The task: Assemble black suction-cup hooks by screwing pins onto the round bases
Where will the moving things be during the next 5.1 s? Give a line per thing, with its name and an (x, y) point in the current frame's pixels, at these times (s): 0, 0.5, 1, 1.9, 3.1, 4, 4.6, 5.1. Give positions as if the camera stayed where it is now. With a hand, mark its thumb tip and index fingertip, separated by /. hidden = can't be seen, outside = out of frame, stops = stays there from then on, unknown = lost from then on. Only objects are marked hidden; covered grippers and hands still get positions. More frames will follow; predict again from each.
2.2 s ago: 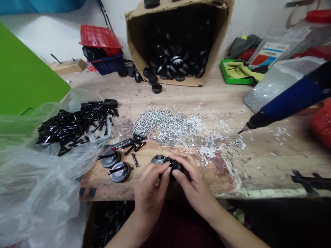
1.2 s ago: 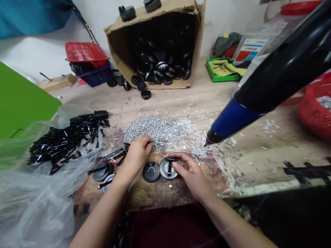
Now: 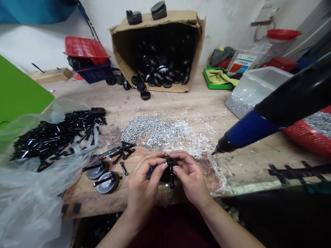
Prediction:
round black suction-cup base with hook pin: (168, 172) (167, 178) (167, 176) (171, 183) (169, 181) (130, 185) (123, 178) (132, 179)
left hand: (163, 165)/(165, 163) (161, 171)/(163, 171) (161, 188)/(166, 170) (168, 197)/(170, 179) (167, 196)/(169, 178) (140, 184)/(137, 170) (129, 176)/(130, 168) (138, 179)/(138, 167)
right hand: (174, 167)/(173, 158) (174, 171)/(169, 166) (172, 175)/(172, 167) (179, 182)/(179, 174) (177, 180)/(175, 171) (138, 169)/(140, 173) (142, 144)/(139, 148) (140, 167)/(134, 171)

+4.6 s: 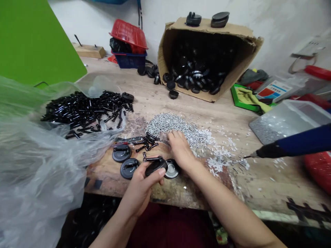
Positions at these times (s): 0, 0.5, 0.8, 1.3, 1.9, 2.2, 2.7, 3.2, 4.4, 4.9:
round black suction-cup base with hook pin: (156, 168) (168, 171) (176, 176) (193, 183) (200, 186) (191, 183) (189, 185) (193, 187) (199, 202) (209, 228)
blue and black electric screwdriver: (305, 143) (305, 143) (305, 143) (305, 143) outside hidden outside outside outside (309, 199)
left hand: (165, 168)/(162, 160) (174, 173)/(170, 161) (187, 180)/(177, 160) (207, 188)/(195, 170) (210, 189)/(201, 176) (203, 187)/(193, 177) (204, 185)/(192, 177) (210, 188)/(196, 179) (214, 212)/(204, 206) outside/(217, 225)
right hand: (171, 140)/(166, 143) (180, 162)/(174, 165) (191, 168)/(183, 170) (205, 176)/(203, 179) (275, 150)/(306, 133) (288, 206)/(305, 197) unknown

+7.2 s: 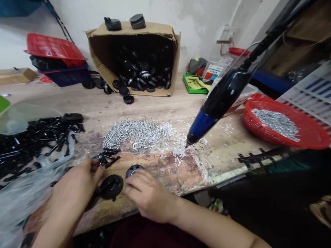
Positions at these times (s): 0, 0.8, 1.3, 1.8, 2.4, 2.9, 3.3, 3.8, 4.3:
round black suction-cup base: (134, 173) (134, 173) (134, 173) (134, 173) (136, 176) (141, 177) stops
black hook pin: hidden (148, 174) (140, 173) (144, 182) (121, 184) (141, 175) (145, 173) stops
left hand: (101, 166)/(97, 167) (151, 173)/(150, 168) (141, 176)/(141, 169) (143, 189)/(149, 181) (129, 180)/(130, 177) (138, 180)/(141, 174) (142, 179)/(148, 171) (139, 182)/(145, 175) (140, 183)/(146, 174)
right hand: (133, 194)/(125, 191) (174, 148)/(172, 151) (146, 173)/(150, 169) (144, 186)/(151, 174) (135, 171)/(127, 171) (147, 176)/(142, 171) stops

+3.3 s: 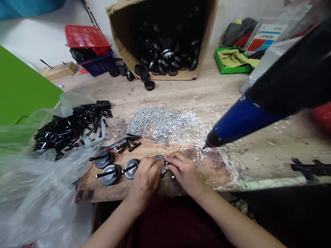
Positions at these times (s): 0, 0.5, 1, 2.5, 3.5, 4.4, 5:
round black suction-cup base: (160, 165) (160, 165) (160, 164) (164, 188) (173, 157) (172, 160) (173, 164)
black hook pin: (164, 163) (163, 163) (164, 162) hidden (172, 159) (171, 165) (178, 171)
left hand: (161, 168)/(166, 162) (157, 170)/(163, 165) (159, 172)/(165, 164) (152, 181)/(159, 175) (153, 141)/(154, 142) (158, 136)/(157, 138) (167, 160)/(169, 159)
right hand: (167, 165)/(162, 159) (166, 165)/(161, 160) (168, 166)/(162, 159) (161, 208)/(155, 171) (180, 156)/(175, 145) (179, 160)/(175, 146) (177, 163)/(173, 149)

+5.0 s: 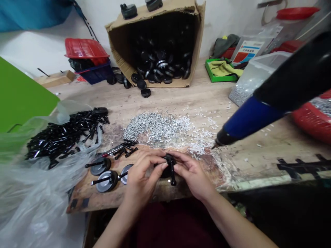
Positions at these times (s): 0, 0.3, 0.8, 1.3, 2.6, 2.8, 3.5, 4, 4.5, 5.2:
round black suction-cup base: (168, 167) (165, 170) (167, 173) (164, 171) (109, 167) (113, 168) (113, 168) (120, 172) (135, 173) (153, 174)
black hook pin: (172, 174) (167, 180) (169, 184) (168, 180) (101, 158) (105, 158) (105, 157) (112, 159) (129, 162) (148, 161)
left hand: (161, 163)/(163, 163) (157, 169)/(158, 167) (158, 175)/(162, 174) (156, 179)/(165, 171) (116, 166)/(115, 155) (119, 167)/(118, 157) (119, 166)/(116, 157) (131, 172)/(126, 157) (150, 174)/(137, 157) (167, 177)/(159, 161)
right hand: (171, 166)/(167, 152) (170, 168)/(163, 155) (172, 170)/(162, 158) (169, 171)/(164, 158) (140, 133)/(141, 134) (141, 133)/(143, 132) (139, 132)/(137, 133) (131, 158)/(124, 162) (149, 163)/(139, 168) (160, 164)/(158, 162)

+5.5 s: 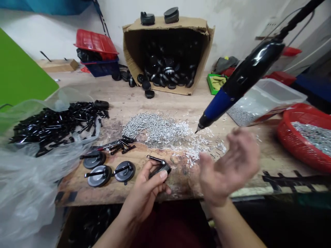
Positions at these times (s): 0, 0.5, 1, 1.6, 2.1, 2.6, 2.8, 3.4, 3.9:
round black suction-cup base: (160, 171) (156, 175) (152, 174) (154, 175) (153, 177) (157, 182) (157, 184) (159, 181) (156, 192)
black hook pin: (156, 160) (155, 164) (150, 163) (153, 164) (153, 165) (158, 170) (159, 172) (159, 170) (157, 176)
blue and black electric screwdriver: (241, 81) (229, 161) (224, 188) hidden (216, 230) (231, 201) (229, 196) (253, 163) (238, 115)
left hand: (167, 173)/(164, 167) (166, 173)/(160, 171) (162, 172)/(155, 171) (164, 173)/(156, 172) (166, 177)/(158, 174) (169, 185)/(162, 181) (170, 184)/(163, 182) (171, 184)/(162, 180) (165, 193)/(162, 181)
right hand: (197, 151)/(232, 134) (185, 147)/(211, 121) unknown

